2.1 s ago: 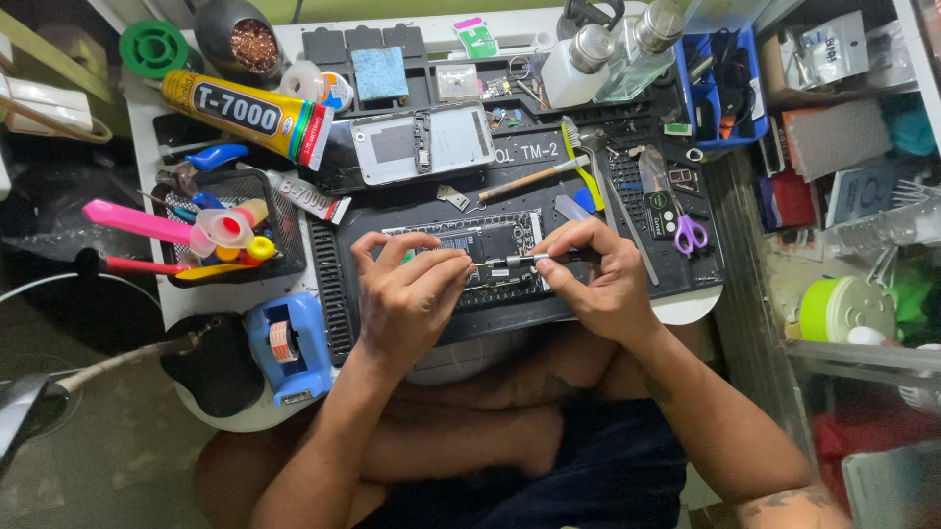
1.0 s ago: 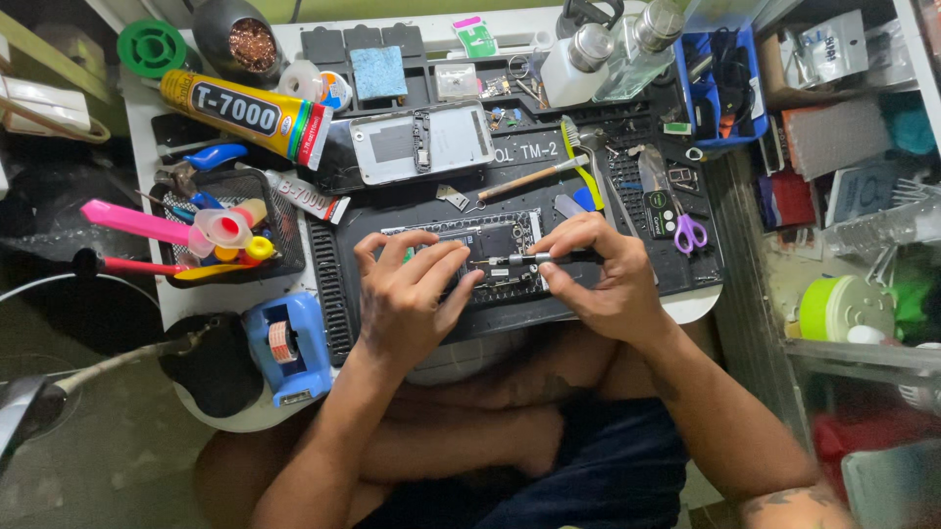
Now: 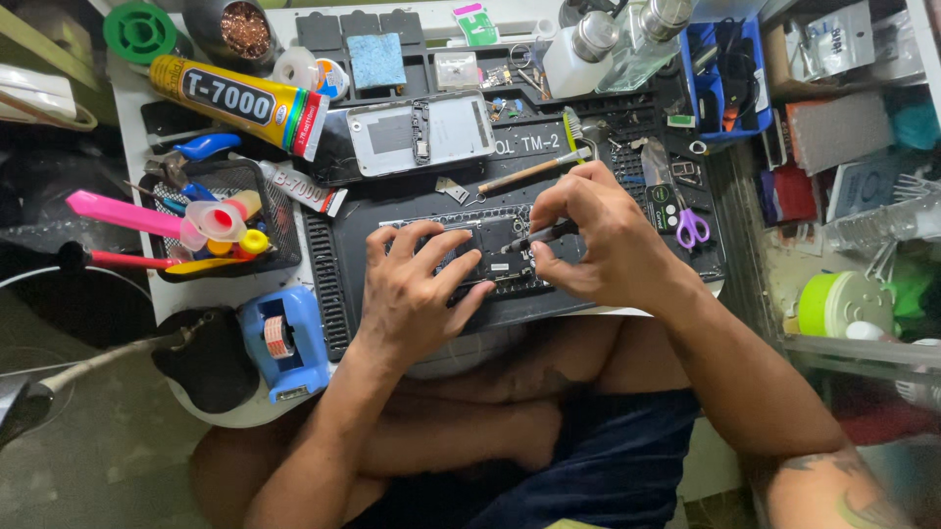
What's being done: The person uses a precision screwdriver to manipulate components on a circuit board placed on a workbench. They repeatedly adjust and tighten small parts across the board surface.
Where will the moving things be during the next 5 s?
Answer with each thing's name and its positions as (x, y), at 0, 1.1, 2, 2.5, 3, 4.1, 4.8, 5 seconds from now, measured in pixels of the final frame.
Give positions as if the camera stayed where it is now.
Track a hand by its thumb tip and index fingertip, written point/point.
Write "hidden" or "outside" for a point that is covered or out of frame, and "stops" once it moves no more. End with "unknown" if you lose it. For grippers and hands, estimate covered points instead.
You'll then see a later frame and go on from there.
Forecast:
right hand: (535, 245)/(534, 218) (535, 232)/(526, 224) (552, 222)/(557, 229) (551, 217)/(557, 225) (548, 218)/(554, 225) (553, 230)/(558, 234) (546, 234)/(555, 235) (540, 234)/(549, 235)

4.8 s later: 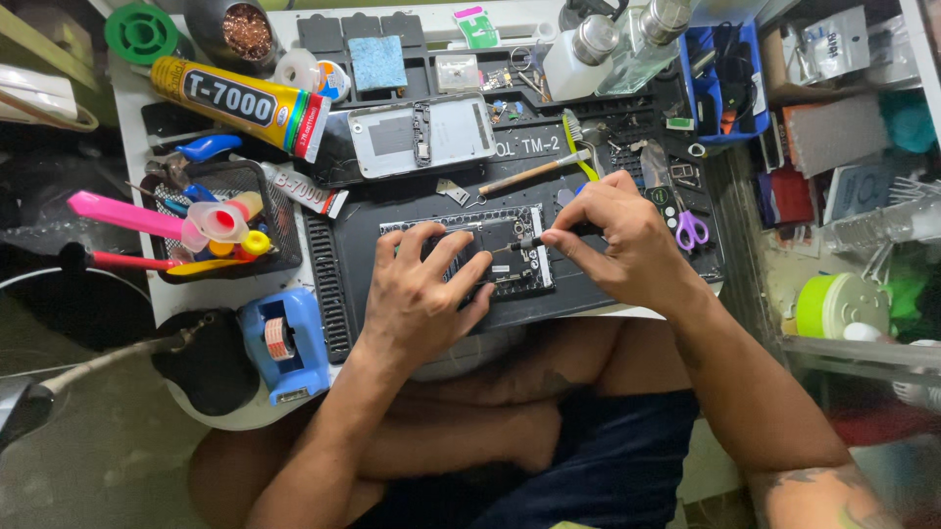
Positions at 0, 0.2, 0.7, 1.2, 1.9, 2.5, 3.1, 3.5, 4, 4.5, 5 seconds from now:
black and silver precision screwdriver: (544, 240) (546, 238) (531, 241) (503, 243) (507, 235) (511, 234) (509, 232) (508, 234) (511, 229) (506, 235) (500, 240)
left hand: (487, 278)/(485, 259) (489, 278)/(486, 256) (489, 278)/(485, 257) (488, 280)/(477, 246) (498, 285)/(460, 221) (495, 286)/(461, 225) (490, 283)/(458, 226) (489, 286)/(457, 226) (487, 284)/(471, 228) stops
right hand: (548, 235)/(557, 236) (542, 235)/(551, 236) (530, 242)/(545, 241) (509, 248)/(510, 232) (500, 270)/(485, 206) (517, 241)/(522, 235) (510, 242)/(526, 222) (508, 253)/(503, 213) (501, 246)/(510, 210) (506, 243)/(521, 218) (513, 244)/(510, 236)

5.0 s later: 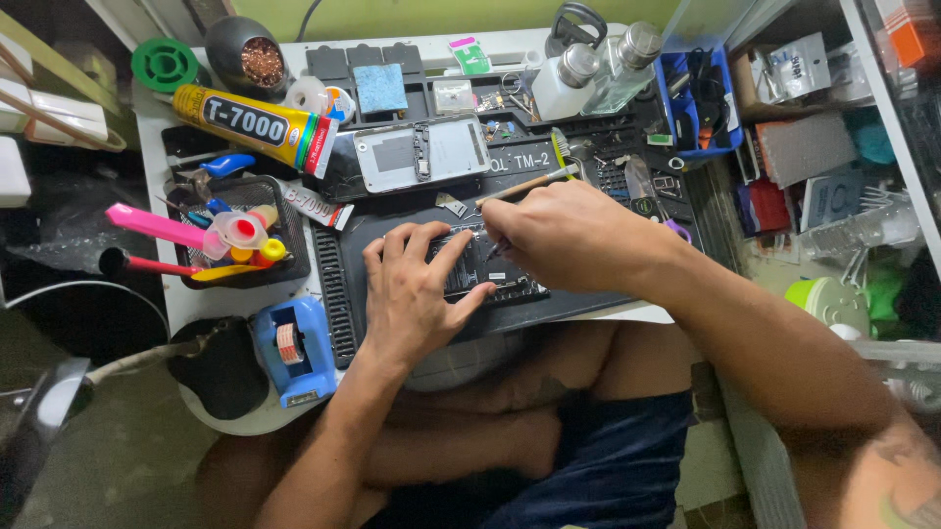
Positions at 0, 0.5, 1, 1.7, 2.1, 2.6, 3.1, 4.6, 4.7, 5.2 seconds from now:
black and silver precision screwdriver: (497, 245) (505, 234) (497, 244) (501, 244) (533, 221) (627, 215) (610, 219) (542, 266) stops
right hand: (509, 248)/(506, 241) (497, 241)/(524, 223) (507, 252)/(507, 233) (508, 256)/(504, 234) (521, 236)/(537, 222) (624, 218)/(635, 211) (609, 217)/(631, 213) (538, 273)/(563, 247) (532, 276)/(557, 250) (534, 278)/(557, 258)

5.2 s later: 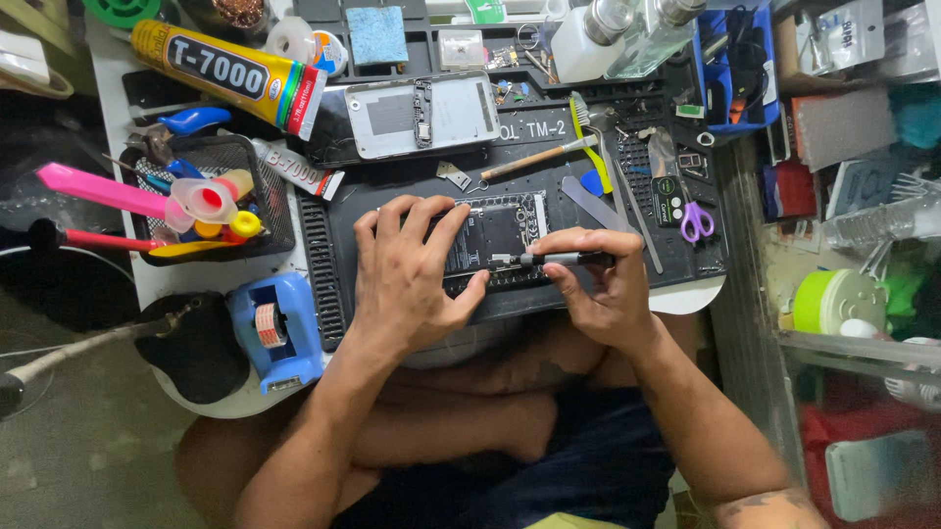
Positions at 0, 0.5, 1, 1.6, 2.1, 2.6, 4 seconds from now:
black and silver precision screwdriver: (553, 259) (559, 246) (560, 243) (553, 244) (552, 242) (551, 240) (517, 261)
right hand: (545, 266)/(573, 246) (560, 235)/(585, 226) (571, 227)/(584, 225) (557, 236)/(572, 230) (552, 232)/(567, 231) (550, 229)/(567, 230) (511, 255)/(526, 253)

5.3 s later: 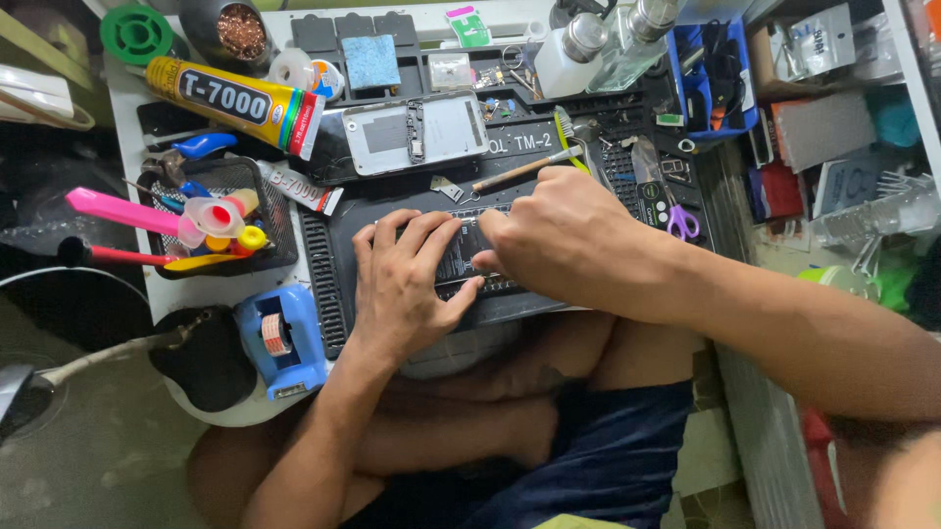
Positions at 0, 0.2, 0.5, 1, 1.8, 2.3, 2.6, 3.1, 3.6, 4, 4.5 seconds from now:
black and silver precision screwdriver: (490, 260) (489, 259) (488, 258) (488, 260) (498, 253) (610, 196) (637, 220) (618, 226) (591, 238) (562, 246) (559, 245)
left hand: (479, 278)/(458, 224) (479, 281)/(458, 224) (480, 280)/(459, 225) (478, 283)/(459, 224) (479, 282)/(460, 226) (479, 280)/(460, 224) (479, 279)/(461, 223) (478, 279)/(460, 223) (476, 281)/(479, 235) (475, 280)/(491, 266) (476, 279)/(491, 266)
right hand: (478, 266)/(523, 242) (485, 275)/(503, 243) (476, 271)/(511, 241) (494, 270)/(497, 251) (502, 256)/(509, 229) (623, 191)/(620, 188) (640, 221)/(670, 192) (614, 227)/(640, 199) (599, 234)/(623, 217) (571, 239)/(595, 221) (566, 238)/(590, 221)

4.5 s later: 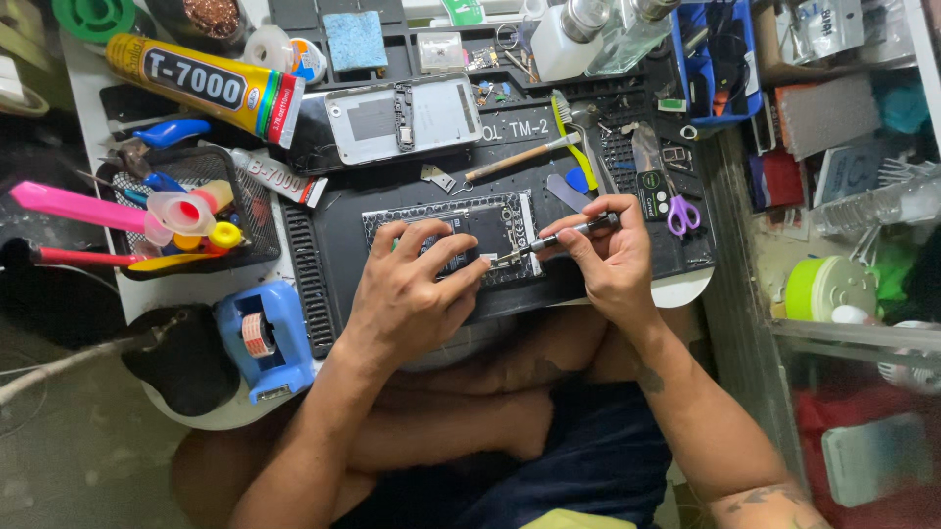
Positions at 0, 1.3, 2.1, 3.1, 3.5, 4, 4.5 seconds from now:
black and silver precision screwdriver: (559, 238) (560, 242) (564, 245) (516, 251) (511, 261) (503, 261) (504, 256)
left hand: (471, 275)/(488, 261) (474, 274)/(491, 266) (469, 277)/(489, 265) (480, 277)/(446, 214) stops
right hand: (567, 231)/(592, 213) (563, 239)/(590, 232) (562, 244)/(590, 241) (520, 269)/(529, 242) (527, 256)/(529, 262) (507, 258)/(516, 255) (504, 259)/(491, 232)

